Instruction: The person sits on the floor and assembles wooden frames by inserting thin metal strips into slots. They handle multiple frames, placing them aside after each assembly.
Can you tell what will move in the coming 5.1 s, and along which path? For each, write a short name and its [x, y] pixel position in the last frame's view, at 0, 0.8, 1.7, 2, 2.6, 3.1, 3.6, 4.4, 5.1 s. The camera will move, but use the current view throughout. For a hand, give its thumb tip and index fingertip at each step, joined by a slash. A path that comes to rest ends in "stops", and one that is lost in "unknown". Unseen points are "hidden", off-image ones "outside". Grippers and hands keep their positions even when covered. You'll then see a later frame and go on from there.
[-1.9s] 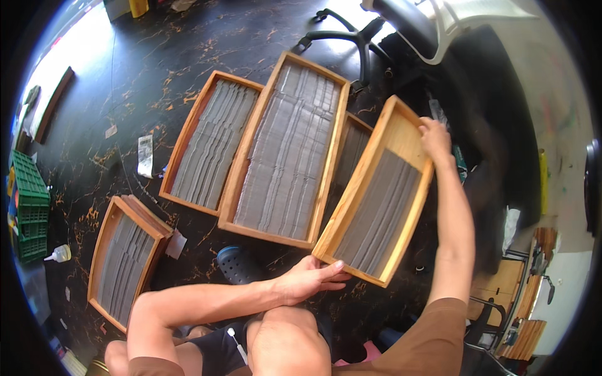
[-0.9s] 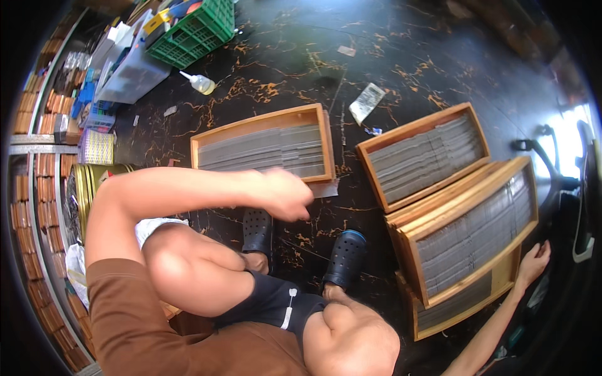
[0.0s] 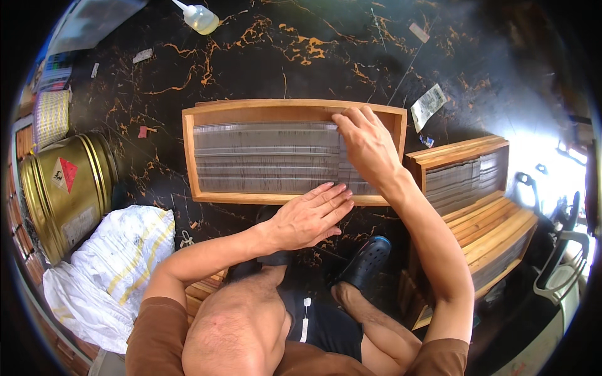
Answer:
bunch of thin metal strips: hidden [330, 183] [275, 211] [283, 217] [281, 220] [274, 225] stops
left hand: [337, 229]/[349, 201] [332, 186]/[343, 178] [280, 207]/[281, 195] [262, 210]/[287, 197] [286, 219]/[288, 197] [277, 211]/[275, 192] [283, 213]/[284, 193] stops
right hand: [347, 132]/[341, 122] [334, 188]/[343, 178] [291, 240]/[305, 238] [297, 233]/[307, 234] [293, 239]/[302, 238] [284, 261]/[300, 254] [297, 264]/[302, 258] [292, 265]/[294, 260] [290, 263]/[286, 263]

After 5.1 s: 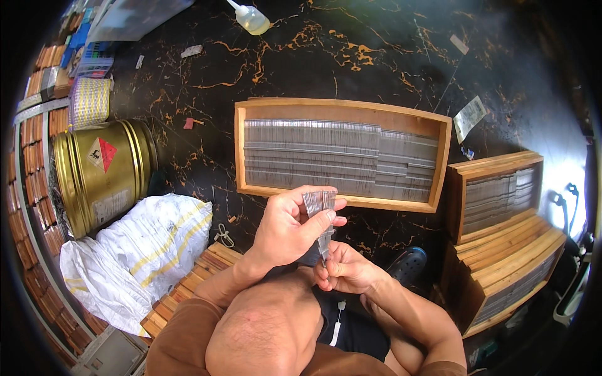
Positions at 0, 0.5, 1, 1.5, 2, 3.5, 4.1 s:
bunch of thin metal strips: [322, 222] [319, 223] [315, 233] [314, 234] [315, 235] [314, 204] [317, 193]
left hand: [330, 211]/[335, 191] [327, 209]/[333, 188] [322, 224]/[334, 199] [324, 225]/[333, 196] [326, 225]/[336, 195] [316, 197]/[322, 187] [328, 202]/[330, 195]
right hand: [331, 261]/[326, 262] [326, 264]/[320, 265] [324, 277]/[316, 276] [325, 277]/[313, 277] [326, 276]/[313, 277] [328, 236]/[341, 232] [331, 248]/[329, 241]

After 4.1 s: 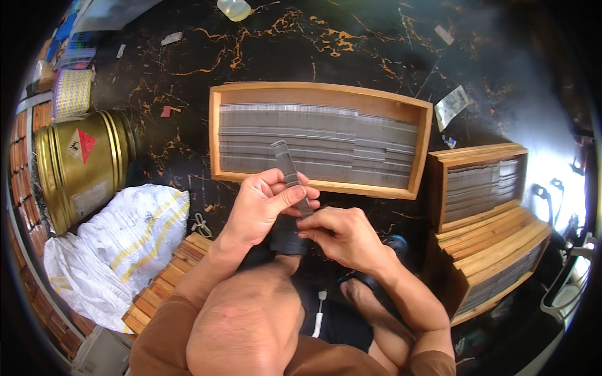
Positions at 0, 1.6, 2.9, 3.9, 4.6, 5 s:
wooden tray full of metal strips: [320, 139] [320, 139] [515, 298] [477, 316] [465, 335] [465, 335]
left hand: [302, 186]/[305, 179] [360, 212]/[365, 180] [401, 197]/[401, 131] [431, 326]/[422, 322] [391, 215]/[384, 199] [266, 136]/[263, 129]
right hand: [307, 235]/[305, 227] [394, 114]/[399, 108] [538, 286]/[544, 274] [499, 300]/[505, 291] [550, 278]/[558, 270] [439, 162]/[440, 158]

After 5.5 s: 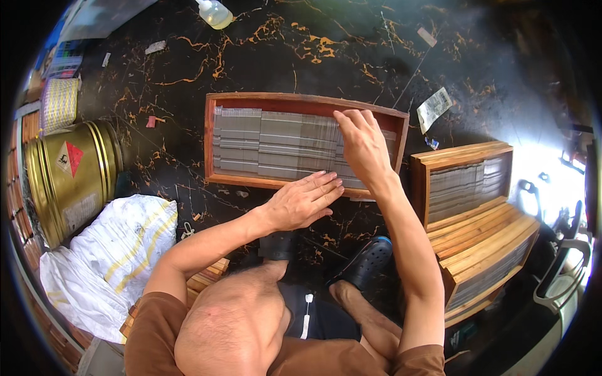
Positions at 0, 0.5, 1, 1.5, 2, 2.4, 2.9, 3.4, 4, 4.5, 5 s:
bunch of thin metal strips: hidden [333, 148] [331, 170] [294, 176] [298, 225] [275, 211] [272, 219] [279, 221] [273, 204] [276, 185] [294, 201]
left hand: [326, 211]/[340, 187] [329, 202]/[334, 186] [339, 168]/[345, 163] [294, 164]/[297, 158] [299, 238]/[304, 215] [278, 203]/[275, 181] [278, 207]/[277, 183] [284, 211]/[286, 188] [285, 198]/[283, 179] [284, 189]/[286, 184] [300, 209]/[303, 202]
right hand: [349, 134]/[340, 114] [338, 124]/[340, 122] [342, 158]/[346, 147] [310, 231]/[306, 219] [305, 216]/[314, 218] [286, 242]/[299, 241] [290, 262]/[302, 254] [299, 264]/[302, 256] [282, 241]/[292, 238] [314, 187]/[324, 187] [322, 166]/[330, 171]

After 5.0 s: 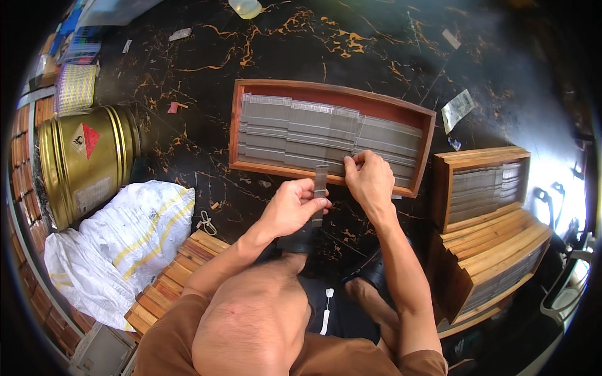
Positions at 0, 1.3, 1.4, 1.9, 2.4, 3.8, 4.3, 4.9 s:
bunch of thin metal strips: [320, 192] [334, 184] [334, 186] [368, 150] hidden hidden hidden hidden
left hand: [326, 200]/[328, 194] [336, 199]/[344, 191] [339, 201]/[346, 193] [348, 204]/[349, 189] [360, 211]/[365, 177] [271, 172]/[248, 131] [261, 175]/[251, 133] [259, 175]/[249, 132]
right hand: [349, 159]/[356, 164] [333, 178]/[333, 167] [335, 177]/[335, 168] [372, 119]/[372, 114] [370, 115]/[372, 110] [289, 151]/[283, 129] [266, 164]/[265, 137] [274, 164]/[272, 145]

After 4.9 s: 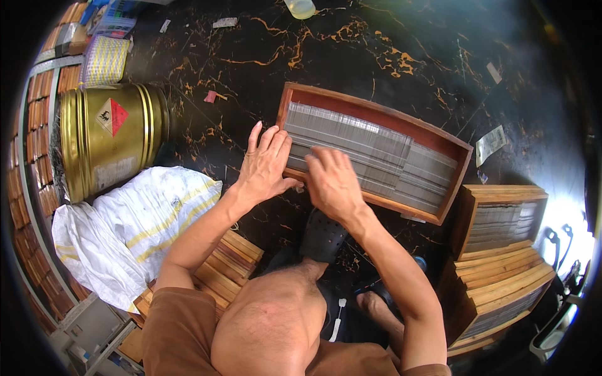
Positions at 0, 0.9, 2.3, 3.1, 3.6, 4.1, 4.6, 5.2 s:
reddish wooden tray of metal strips: [372, 152] [372, 152] [490, 354] [467, 340] [476, 351] stops
left hand: [294, 180]/[291, 137] [304, 151]/[294, 133] outside/[465, 358] [434, 351]/[415, 350] [378, 244]/[372, 224] [359, 185]/[354, 173] [340, 154]/[337, 149] [376, 175]/[373, 169]
right hand: [312, 173]/[313, 154] [366, 159]/[365, 152] [516, 370]/[522, 365] [499, 335]/[507, 330] [546, 316]/[554, 310] [427, 192]/[432, 194] [413, 174]/[417, 178] [406, 162]/[408, 166]

